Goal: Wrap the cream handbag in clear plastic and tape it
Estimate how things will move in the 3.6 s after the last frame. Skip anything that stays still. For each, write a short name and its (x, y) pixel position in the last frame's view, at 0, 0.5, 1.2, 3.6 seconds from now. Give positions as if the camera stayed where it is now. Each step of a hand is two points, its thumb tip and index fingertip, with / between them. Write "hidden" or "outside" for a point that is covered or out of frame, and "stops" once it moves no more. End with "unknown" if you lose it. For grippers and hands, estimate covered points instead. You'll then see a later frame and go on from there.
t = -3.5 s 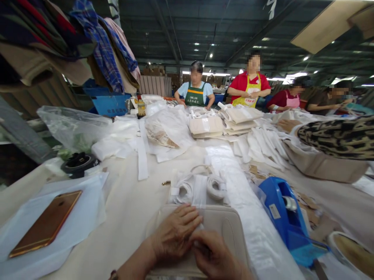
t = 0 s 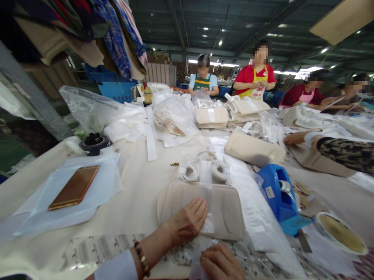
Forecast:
clear plastic wrapping strip: (206, 224) (204, 222) (202, 206) (207, 204)
left hand: (201, 222)/(208, 211) (196, 248)/(207, 221) (201, 236)/(195, 239) (196, 227)/(210, 217)

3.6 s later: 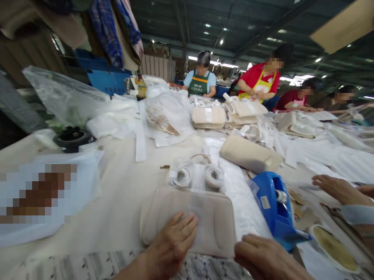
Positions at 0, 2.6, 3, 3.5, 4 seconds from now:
cream handbag with coiled straps: (192, 216) (191, 216) (187, 217) (192, 210) (177, 215)
clear plastic wrapping strip: (198, 214) (195, 212) (197, 217) (195, 205) (182, 216)
left hand: (183, 241)/(199, 230) (195, 247)/(198, 228) (197, 247)/(198, 227) (196, 245)/(192, 243) (144, 207)/(145, 196)

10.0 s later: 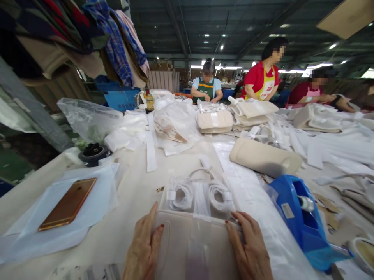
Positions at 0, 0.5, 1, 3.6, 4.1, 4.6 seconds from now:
cream handbag with coiled straps: (196, 241) (195, 239) (196, 240) hidden hidden (216, 191)
left hand: (157, 225)/(155, 205) (161, 222)/(164, 206) (162, 221)/(164, 203) unknown
right hand: (230, 226)/(233, 213) (226, 221)/(228, 215) (230, 221)/(233, 212) (292, 159)/(297, 160) (330, 147)/(336, 147) (362, 153)/(355, 153)

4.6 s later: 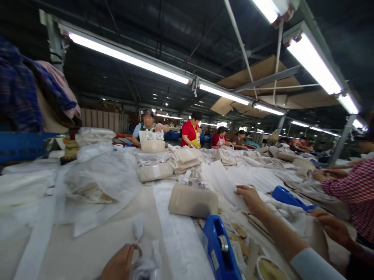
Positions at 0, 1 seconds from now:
cream handbag with coiled straps: (146, 272) outside
left hand: (127, 255)/(137, 253) outside
right hand: (234, 189)/(232, 189) (207, 267)/(205, 266)

